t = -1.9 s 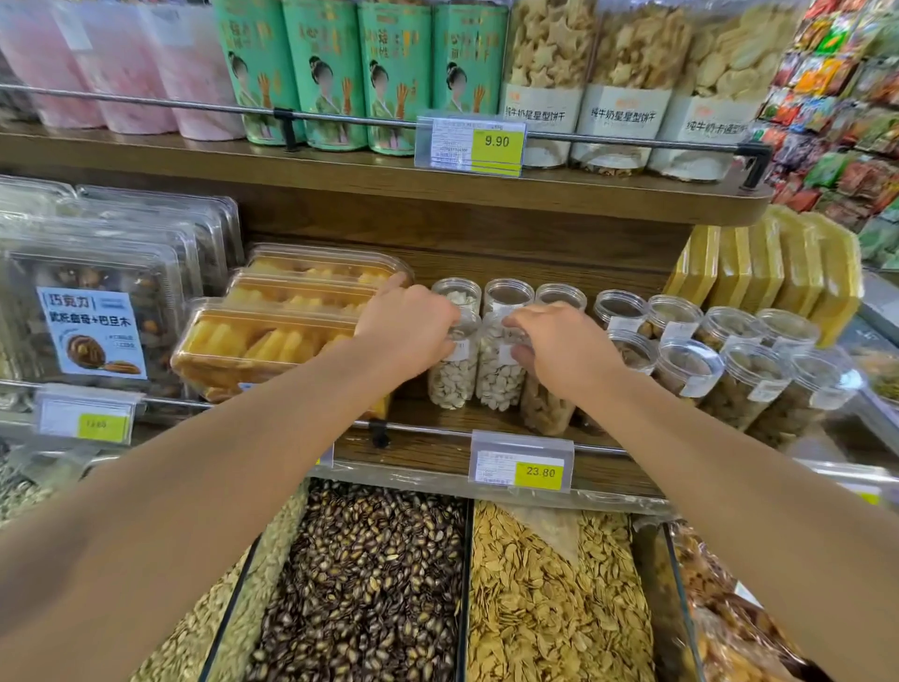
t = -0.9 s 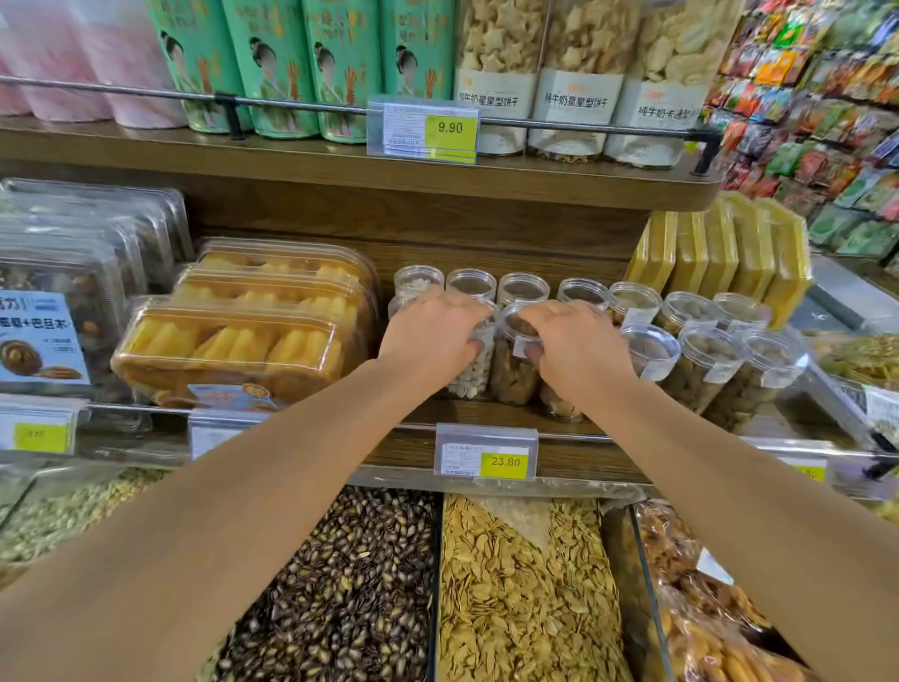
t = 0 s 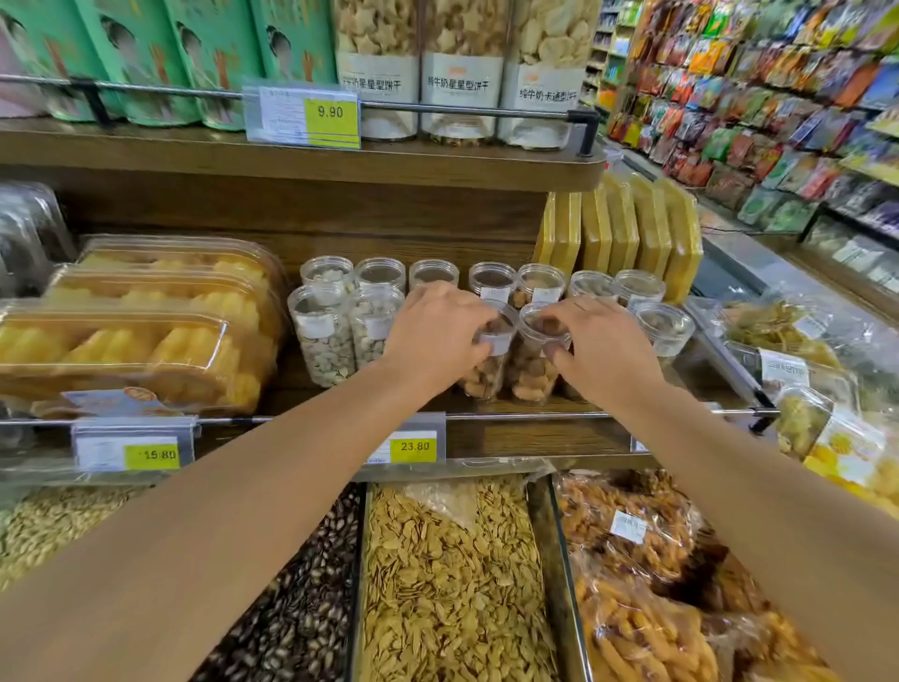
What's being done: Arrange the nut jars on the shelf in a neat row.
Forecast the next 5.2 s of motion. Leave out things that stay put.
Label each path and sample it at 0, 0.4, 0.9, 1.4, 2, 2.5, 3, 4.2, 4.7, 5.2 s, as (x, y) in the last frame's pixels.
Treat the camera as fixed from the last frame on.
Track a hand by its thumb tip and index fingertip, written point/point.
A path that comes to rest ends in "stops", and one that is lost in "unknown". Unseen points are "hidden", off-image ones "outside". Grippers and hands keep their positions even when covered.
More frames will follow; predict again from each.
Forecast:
clear jar of round brown nuts: (486, 354) (502, 343) (495, 337) (494, 339) (515, 324) (515, 324) (515, 324) (515, 324) (515, 324) (516, 346)
clear jar of reddish-brown nuts: (535, 356) (545, 346) (538, 344) (539, 336) stops
clear jar of almonds: (580, 371) (580, 371) (590, 358) (590, 362) (601, 352) (608, 350) (592, 342) (597, 347) (598, 348) (585, 355)
clear jar of almonds: (659, 339) (659, 339) (659, 339) (659, 339) (659, 339) (640, 356) (621, 348) (630, 346) (628, 350) (639, 339)
left hand: (489, 338)/(491, 313) (503, 325)/(499, 301) (508, 330)/(485, 272) (502, 332)/(481, 272) (542, 327)/(518, 267) (631, 336)/(606, 278) (608, 330)/(579, 271) (612, 334)/(595, 285) (596, 332)/(593, 300) (492, 317)/(490, 302)
right hand: (549, 341)/(544, 307) (554, 330)/(549, 293) (521, 340)/(533, 269) (541, 332)/(547, 291) (583, 333)/(588, 275) (641, 348)/(644, 272) (607, 349)/(622, 266) (635, 342)/(642, 290) (652, 340)/(640, 312) (572, 336)/(566, 312)

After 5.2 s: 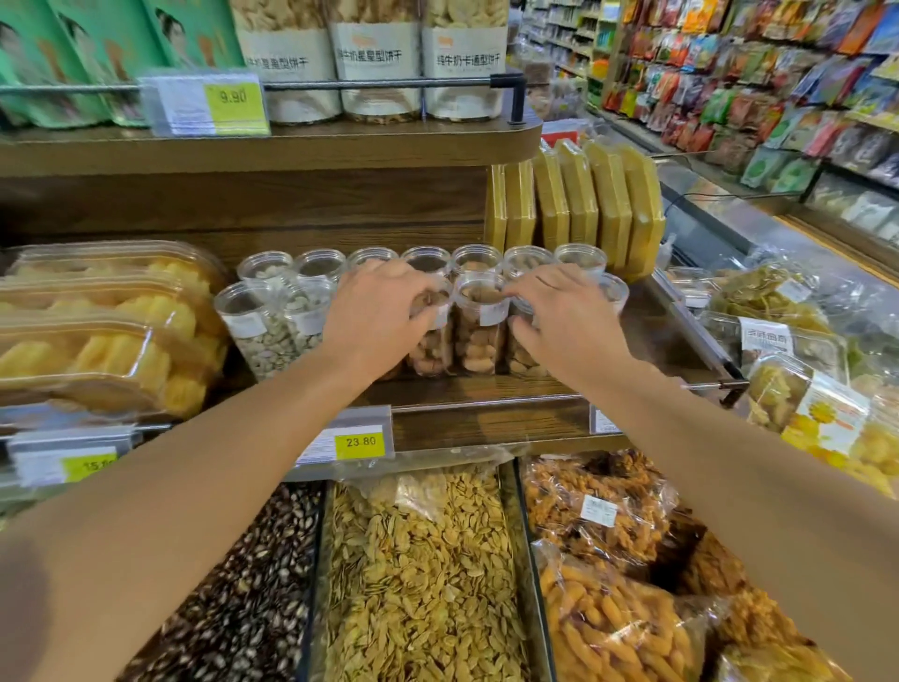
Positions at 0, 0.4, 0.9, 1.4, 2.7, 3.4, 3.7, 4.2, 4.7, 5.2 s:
clear jar of pale pistachios: (257, 329) (257, 329) (257, 329) (257, 329) (279, 338) (263, 337) (267, 336) (254, 326) stops
clear jar of pale pistachios: (308, 318) (308, 318) (326, 345) (325, 335) (314, 333) (311, 335) (312, 333) (317, 340) (320, 338) (315, 325)
clear jar of brown nuts: (369, 316) (369, 316) (369, 316) (363, 330) (322, 349) (322, 349) (322, 349) (322, 349) (341, 336) (353, 334)
clear jar of round brown nuts: (431, 332) (416, 325) (373, 337) (307, 325) (307, 325) (307, 325) (307, 325) (389, 338) (415, 347) (410, 331)
clear jar of reddish-brown nuts: (480, 325) (473, 323) (454, 324) stops
clear jar of almonds: (528, 336) (519, 318) stops
left hand: (433, 302)/(434, 287) (419, 306)/(422, 286) (333, 313)/(329, 284) (320, 312)/(313, 289) (258, 312)/(272, 287) (214, 315)/(222, 294) (220, 307)/(238, 292) (317, 310)/(314, 285) (301, 323)/(321, 302) (346, 310)/(352, 282)
right hand: (520, 316)/(513, 292) (492, 312)/(488, 286) (403, 316)/(400, 285) (371, 309)/(364, 279) (323, 318)/(319, 283) (321, 325)/(313, 293) (321, 313)/(308, 292) (410, 304)/(404, 276) (375, 312)/(366, 283) (436, 305)/(432, 277)

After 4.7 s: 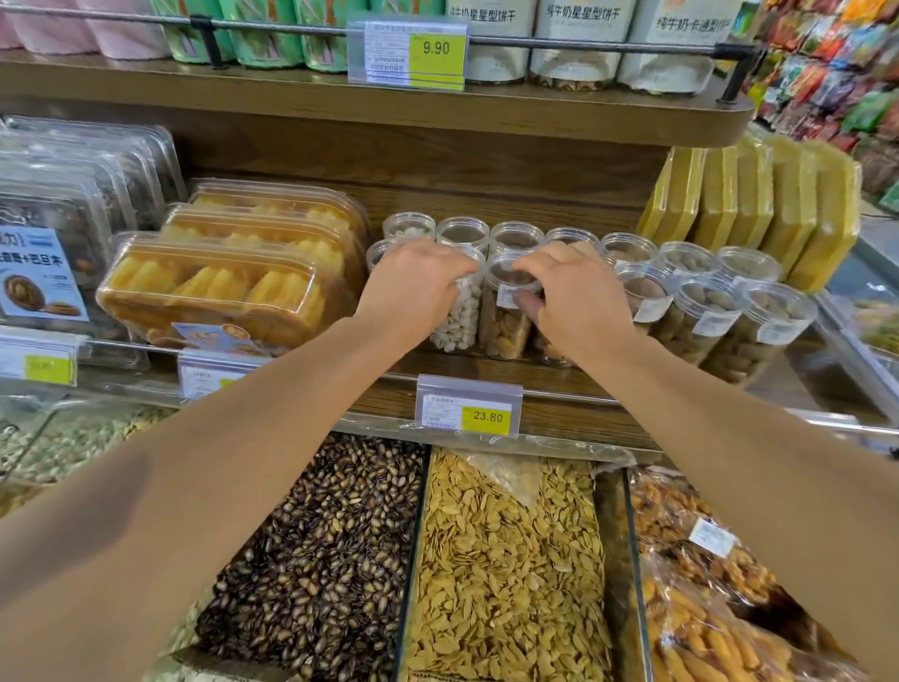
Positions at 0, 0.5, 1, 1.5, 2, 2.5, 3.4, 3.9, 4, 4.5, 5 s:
clear jar of brown nuts: (506, 309) (514, 309) (534, 295) stops
clear jar of round brown nuts: (556, 332) (568, 315) (584, 316) (614, 319) (711, 316) (711, 316) (711, 316) (711, 316) (711, 316) (610, 330) (568, 323)
clear jar of reddish-brown nuts: (639, 309) (639, 309) (626, 328) (631, 320) (641, 323) (648, 326) (674, 336) (674, 336) (674, 336) (674, 336) (650, 321)
clear jar of almonds: (695, 322) (695, 322) (695, 322) (686, 340) (691, 334) (692, 334) (704, 334) (705, 333) (705, 333) (698, 335) (691, 334)
left hand: (445, 289)/(466, 270) (496, 282)/(503, 255) (570, 294)/(573, 272) (582, 292)/(579, 263) (639, 299)/(650, 289) (643, 302)/(651, 291) (711, 313)/(699, 279) (713, 311)/(722, 288) (714, 311)/(723, 287) (624, 295)/(627, 280) (634, 296)/(631, 278)
right hand: (522, 289)/(515, 258) (592, 291)/(588, 261) (607, 297)/(606, 267) (680, 298)/(681, 265) (710, 318)/(706, 292) (714, 313)/(703, 288) (779, 323)/(764, 295) (779, 323)/(764, 293) (781, 323)/(766, 294) (713, 312)/(704, 290) (700, 313)/(691, 287)

